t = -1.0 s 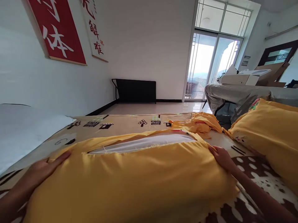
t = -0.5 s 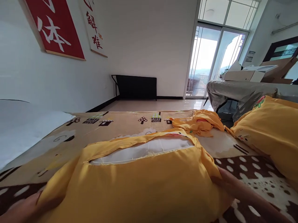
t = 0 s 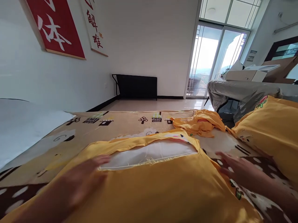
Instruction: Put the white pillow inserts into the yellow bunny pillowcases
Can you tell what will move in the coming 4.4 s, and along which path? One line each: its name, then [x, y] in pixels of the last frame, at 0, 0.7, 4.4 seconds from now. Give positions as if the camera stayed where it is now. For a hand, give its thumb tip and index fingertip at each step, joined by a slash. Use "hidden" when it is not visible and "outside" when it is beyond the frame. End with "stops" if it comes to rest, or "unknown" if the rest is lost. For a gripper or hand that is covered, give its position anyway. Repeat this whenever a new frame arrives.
yellow bunny pillowcase: [140, 166] [145, 149] [149, 151]
white pillow insert: [141, 153] [132, 158] [128, 165]
right hand: [219, 168]/[213, 158] [176, 144]/[173, 145] [196, 134]/[192, 132]

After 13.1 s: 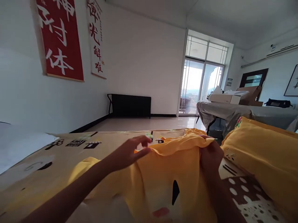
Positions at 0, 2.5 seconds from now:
yellow bunny pillowcase: [156, 177] [89, 186]
left hand: [151, 153]/[151, 152] [110, 103]/[112, 99]
right hand: [198, 139]/[198, 137] [164, 102]/[166, 106]

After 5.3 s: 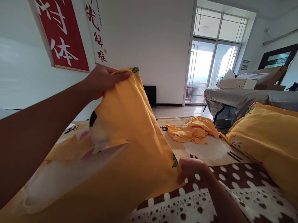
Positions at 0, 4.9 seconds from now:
yellow bunny pillowcase: [116, 149] [122, 147]
right hand: [180, 185]/[178, 179] [170, 166]/[172, 152]

